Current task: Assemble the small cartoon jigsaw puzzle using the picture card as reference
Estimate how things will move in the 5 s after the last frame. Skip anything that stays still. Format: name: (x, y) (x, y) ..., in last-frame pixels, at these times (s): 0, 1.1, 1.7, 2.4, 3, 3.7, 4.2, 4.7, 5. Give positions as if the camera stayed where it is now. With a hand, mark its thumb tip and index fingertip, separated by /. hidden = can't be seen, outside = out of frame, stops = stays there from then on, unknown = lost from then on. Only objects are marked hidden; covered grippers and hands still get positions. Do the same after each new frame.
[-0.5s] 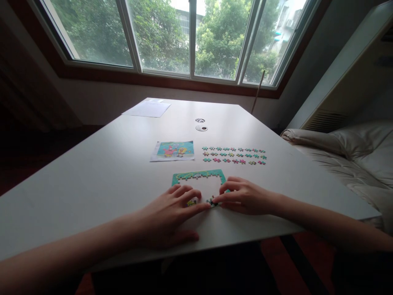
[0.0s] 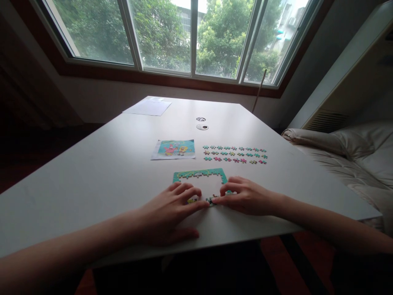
pale green edge piece: hidden (239, 180) (205, 202) stops
left hand: (197, 235)/(211, 207) (181, 207)/(189, 178) (182, 208)/(189, 180) (186, 227)/(198, 207) (190, 235)/(208, 208) (190, 235)/(209, 211) (177, 204)/(184, 175) stops
right hand: (225, 204)/(214, 204) (240, 183)/(244, 181) (207, 203)/(209, 202) (220, 206)/(214, 204) (219, 207)/(212, 205) (220, 207)/(212, 207) (232, 200)/(220, 172) stops

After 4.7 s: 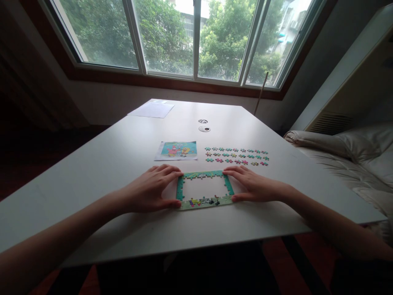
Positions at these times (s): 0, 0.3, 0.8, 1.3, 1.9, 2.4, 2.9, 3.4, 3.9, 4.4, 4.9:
left hand: (180, 203)/(185, 175) (181, 202)/(186, 176) (179, 203)/(186, 174) (178, 205)/(184, 174) (178, 183)/(178, 162) (169, 167)/(168, 161) (170, 169)/(168, 159) (170, 170)/(168, 160) (170, 171)/(167, 160) (172, 172)/(173, 161) (174, 186)/(183, 184)

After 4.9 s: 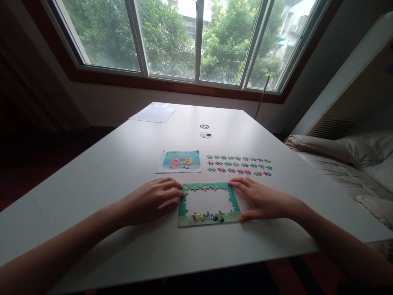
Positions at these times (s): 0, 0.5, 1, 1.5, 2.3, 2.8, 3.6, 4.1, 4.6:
left hand: (177, 203)/(186, 199) (176, 226)/(185, 229) (175, 228)/(185, 228) (177, 216)/(186, 213) (178, 208)/(187, 195) (179, 209)/(186, 185) stops
right hand: (242, 224)/(228, 185) (241, 224)/(228, 185) (241, 224)/(228, 185) (241, 224)/(228, 184) (243, 232)/(230, 208) (243, 229)/(229, 208) (242, 230)/(229, 208) (230, 183)/(227, 181) (218, 159)/(218, 158)

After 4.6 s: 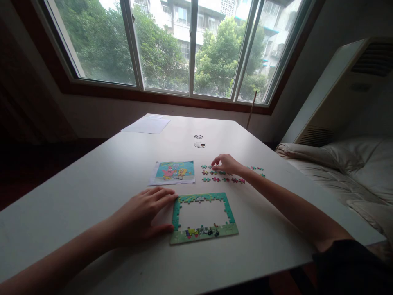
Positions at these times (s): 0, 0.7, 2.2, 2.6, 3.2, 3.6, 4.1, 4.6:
teal and white inner piece: (211, 167) (208, 181) (199, 200) (200, 204) stops
left hand: (171, 225)/(180, 198) (189, 196)/(191, 200) (190, 198)/(191, 201) (190, 206)/(198, 209) stops
right hand: (212, 169)/(212, 167) (211, 183)/(212, 180) (205, 199)/(206, 201) (205, 203)/(206, 205) (206, 204)/(205, 207) stops

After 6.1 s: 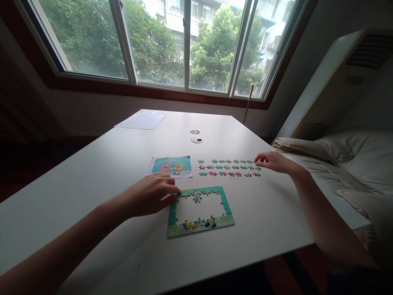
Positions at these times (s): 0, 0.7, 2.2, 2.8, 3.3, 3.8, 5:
right hand: (255, 165)/(255, 165) (264, 170)/(261, 169) (233, 176)/(230, 174) (251, 165)/(249, 164) (258, 169)/(258, 169) (257, 175)/(257, 174) (244, 161)/(241, 158)

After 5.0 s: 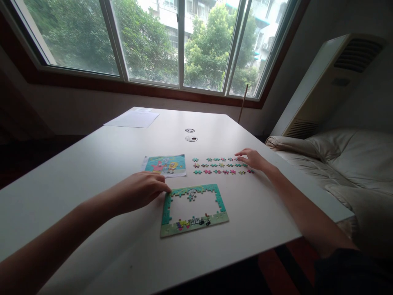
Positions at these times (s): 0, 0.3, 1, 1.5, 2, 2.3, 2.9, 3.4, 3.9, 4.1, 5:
teal patterned inner piece: (231, 159) (231, 158) (196, 178) (195, 183) (192, 192) (196, 184) (198, 184) (191, 213) (192, 216) stops
left hand: (164, 190)/(172, 196) (165, 190)/(173, 195) (193, 189)/(193, 190) (194, 185)/(192, 189) (191, 191)/(190, 194) (186, 189)/(186, 192) (183, 190)/(184, 193) (181, 212)/(185, 214) (178, 216)/(190, 220) (178, 218)/(191, 222) (177, 220)/(191, 225)
right hand: (238, 159)/(235, 156) (232, 160)/(230, 159) (199, 180)/(201, 181) (195, 191)/(200, 188) (199, 191)/(196, 191) (205, 186)/(203, 186) (206, 187)/(203, 186) (199, 211)/(198, 212) (200, 213)/(199, 215) (200, 213)/(199, 215) (200, 218)/(198, 220)

